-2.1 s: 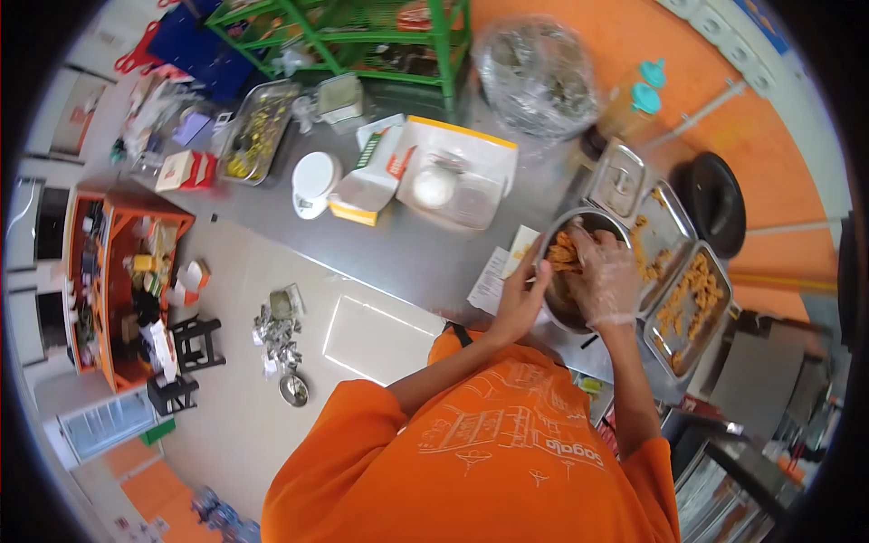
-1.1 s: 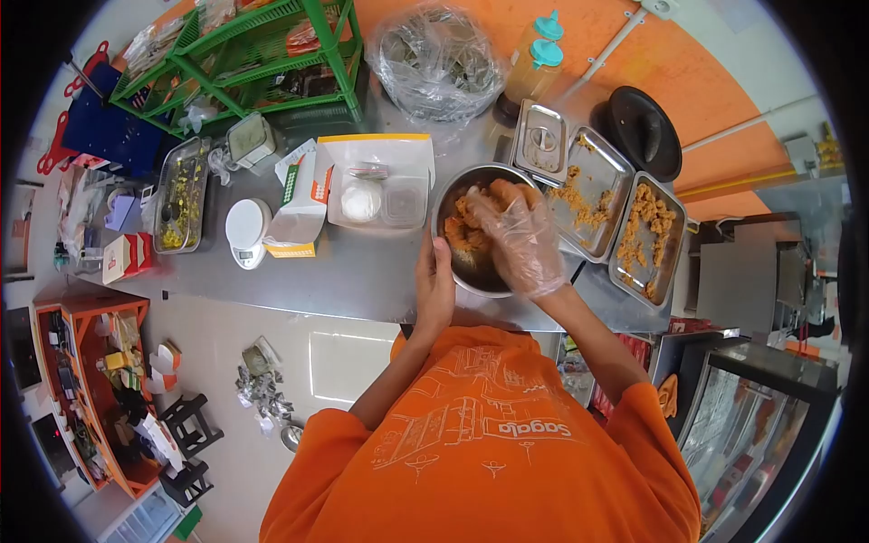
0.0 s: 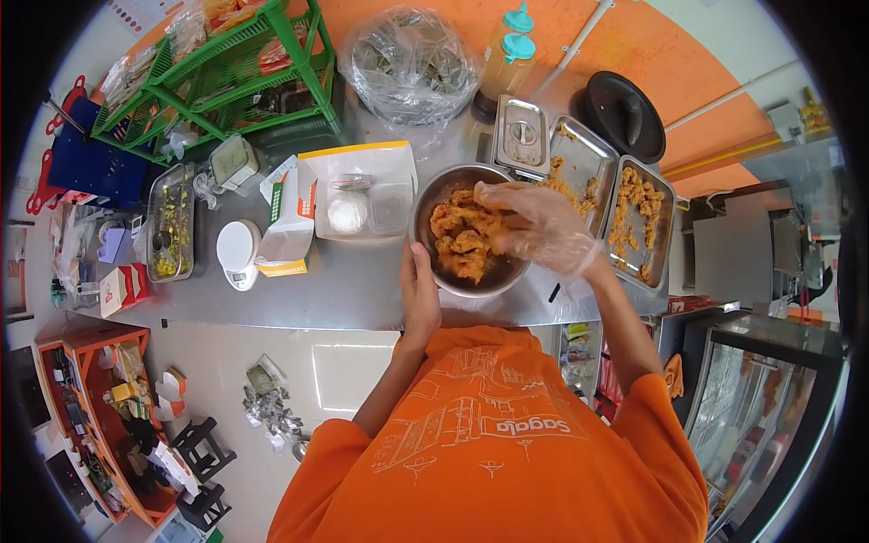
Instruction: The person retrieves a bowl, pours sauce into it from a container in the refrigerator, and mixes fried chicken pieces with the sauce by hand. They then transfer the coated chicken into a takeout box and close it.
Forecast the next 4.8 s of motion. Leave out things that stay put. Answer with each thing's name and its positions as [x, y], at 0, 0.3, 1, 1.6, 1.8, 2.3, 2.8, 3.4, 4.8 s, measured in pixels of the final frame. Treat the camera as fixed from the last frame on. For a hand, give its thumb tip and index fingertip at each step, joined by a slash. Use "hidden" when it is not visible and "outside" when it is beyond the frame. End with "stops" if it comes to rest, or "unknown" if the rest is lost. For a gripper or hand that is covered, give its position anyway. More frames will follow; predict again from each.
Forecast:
steel mixing bowl: [472, 231] [469, 251] [433, 256] [379, 263] [341, 263] [230, 264] [196, 262] [196, 262] [163, 256]
sauce-coated fried chicken pieces: [466, 235] [447, 259] [417, 266] [364, 282] [322, 284] [210, 279] [192, 272] [200, 273] [168, 262]
left hand: [415, 244]/[424, 224] [420, 260]/[419, 239] [372, 281]/[388, 258] [319, 300]/[339, 270] [279, 301]/[303, 270] [190, 284]/[208, 256] [166, 287]/[177, 255] [166, 278]/[179, 250] [130, 291]/[149, 275]
right hand: [503, 247]/[487, 199] [466, 271]/[439, 230] [446, 287]/[408, 234] [396, 298]/[353, 275] [366, 265]/[338, 236] [217, 253]/[208, 238] [214, 287]/[198, 249] [216, 273]/[207, 251] [265, 255]/[268, 251]

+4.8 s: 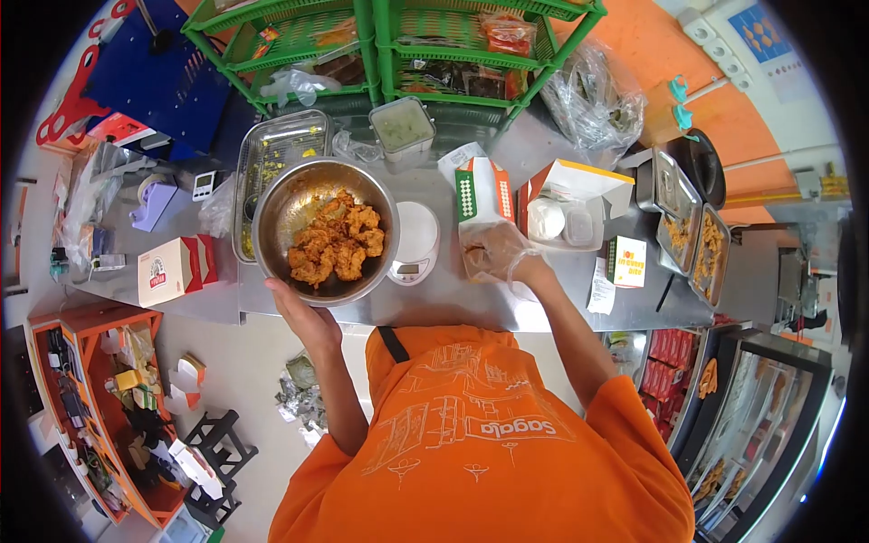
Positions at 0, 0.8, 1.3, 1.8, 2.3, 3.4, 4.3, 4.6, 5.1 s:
steel mixing bowl: [326, 232] [386, 242] [407, 252] [416, 254] [418, 252] [408, 255] [364, 243] stops
sauce-coated fried chicken pieces: [335, 242] [384, 254] [399, 266] [409, 262] [420, 259] [413, 260] [370, 250] stops
left hand: [264, 281]/[278, 256] [320, 277]/[335, 252] [351, 277]/[357, 251] [364, 272]/[363, 245] [361, 271]/[368, 246] [359, 272]/[357, 249] [305, 278]/[316, 257] stops
right hand: [477, 251]/[476, 247] [441, 273]/[424, 236] [440, 270]/[427, 246] [434, 284]/[427, 262] [455, 254]/[455, 228] [464, 257]/[459, 229] [486, 283]/[489, 262] [483, 283]/[491, 269] [475, 255]/[476, 242]

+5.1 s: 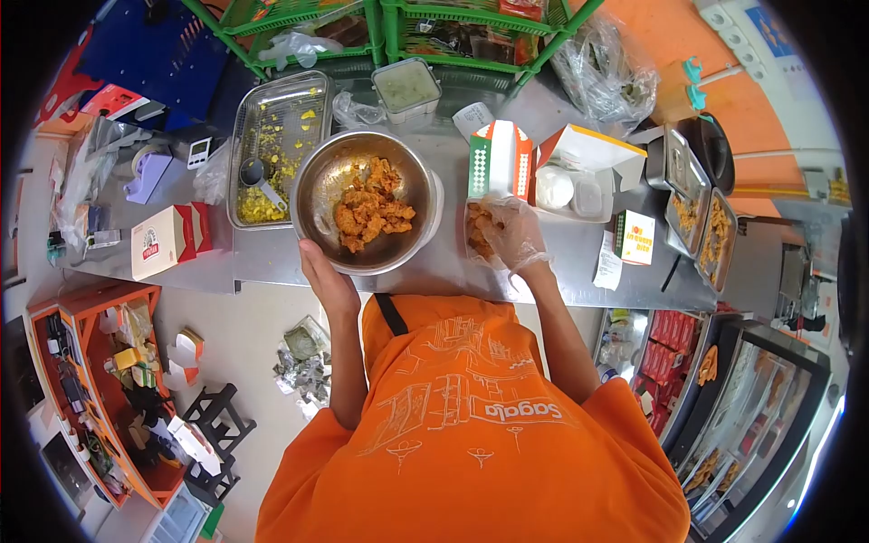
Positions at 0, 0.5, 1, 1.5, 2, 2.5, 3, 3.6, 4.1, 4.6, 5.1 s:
steel mixing bowl: [364, 202] [371, 203] [385, 203] [410, 215] [390, 206] [396, 207] [427, 219] [432, 215] [440, 215] [402, 207] [387, 206]
sauce-coated fried chicken pieces: [372, 206] [378, 207] [389, 208] [413, 218] [394, 208] [401, 208] [420, 220] [457, 225] [467, 224] [499, 231] [498, 231]
left hand: [299, 241]/[312, 218] [304, 241]/[322, 218] [314, 241]/[332, 215] [354, 239]/[350, 207] [323, 237]/[338, 215] [326, 239]/[344, 216] [378, 235]/[369, 204] [381, 222]/[377, 197] [387, 221]/[385, 197] [335, 227]/[353, 210] [318, 233]/[336, 212]
right hand: [481, 219]/[482, 206] [478, 218]/[480, 208] [473, 221]/[476, 192] [427, 238]/[437, 208] [511, 239]/[527, 228] [513, 239]/[520, 227] [434, 246]/[426, 217] [473, 236]/[476, 206] [485, 234]/[486, 213] [510, 223]/[510, 208] [527, 245]/[532, 226]

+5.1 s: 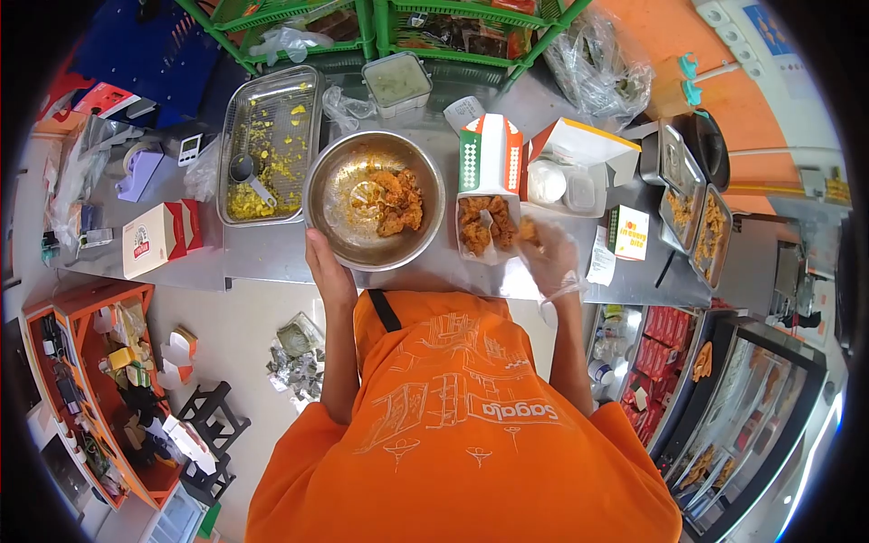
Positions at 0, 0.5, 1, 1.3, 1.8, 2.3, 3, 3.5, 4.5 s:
steel mixing bowl: [375, 201] [386, 201] [423, 210] [423, 204] [378, 197] [377, 196] [378, 198] [383, 197] [376, 192]
sauce-coated fried chicken pieces: [489, 225] [486, 226] [501, 223] [461, 204] [477, 224] stops
left hand: [305, 229]/[324, 207] [316, 227]/[338, 207] [378, 222]/[365, 190] [379, 214]/[364, 182] [312, 226]/[321, 208] [308, 226]/[325, 204] [306, 229]/[323, 205] [309, 228]/[329, 204] [325, 221]/[320, 198]
right hand: [518, 240]/[523, 221] [506, 237]/[518, 222] [429, 239]/[421, 203] [454, 228]/[456, 197] [469, 246]/[472, 221] [515, 227]/[513, 212] [509, 220]/[504, 206] [489, 228]/[496, 209] [482, 226]/[485, 212]

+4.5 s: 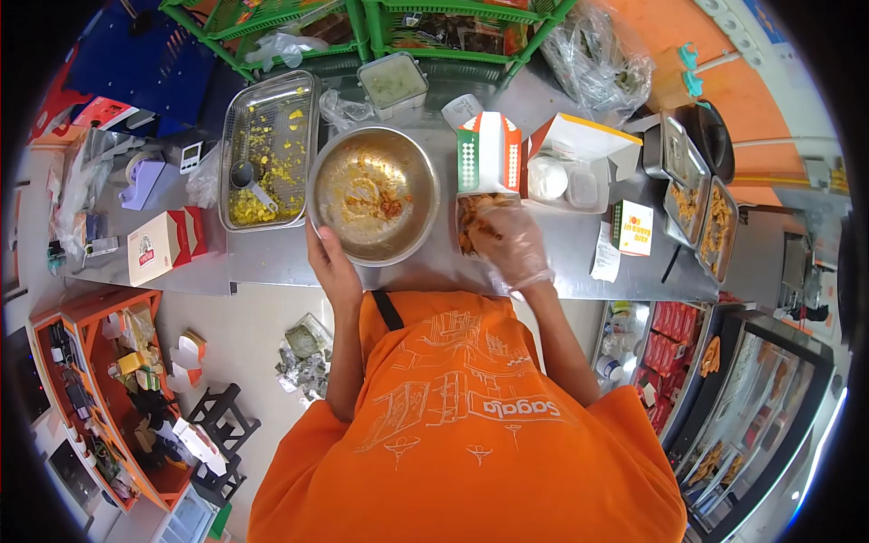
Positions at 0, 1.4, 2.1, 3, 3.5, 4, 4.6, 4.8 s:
steel mixing bowl: [373, 195] [353, 209] [375, 209] [671, 275] [676, 264] [702, 264] [667, 273] [664, 263]
left hand: [323, 226]/[319, 203] [284, 249]/[300, 223] [298, 245]/[322, 217] [674, 255]/[647, 237] [685, 247]/[665, 240] [706, 268]/[698, 231] [668, 269]/[654, 247] [664, 252]/[649, 235]
right hand: [482, 225]/[484, 212] [475, 230]/[473, 210] [562, 206]/[563, 188] [725, 305]/[728, 297] [709, 295]/[705, 287] [727, 233]/[731, 230] [722, 275]/[719, 271] [714, 272]/[711, 267]

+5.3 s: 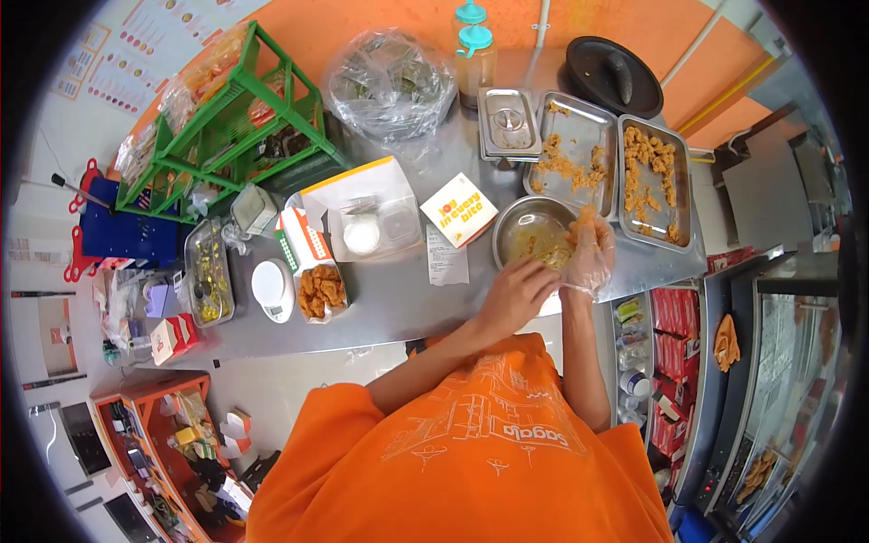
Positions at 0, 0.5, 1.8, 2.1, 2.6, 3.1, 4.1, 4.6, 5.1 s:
small printed takeout box: [314, 267] [314, 267] [315, 278] [318, 298] [335, 306] [328, 316] [342, 319] [340, 326] [342, 331]
left hand: [555, 288]/[552, 274] [525, 230]/[522, 226] [272, 277]/[260, 251] [276, 306]/[269, 284] [292, 323]/[287, 305] [290, 324]/[301, 315] [298, 338]/[312, 340] stops
right hand: [588, 219]/[585, 218] [571, 306]/[566, 292] [303, 258]/[315, 246] [322, 287]/[308, 267] [341, 325]/[327, 303] [349, 336]/[329, 316] [334, 332]/[340, 331] [335, 340]/[341, 335] [335, 343]/[340, 337]

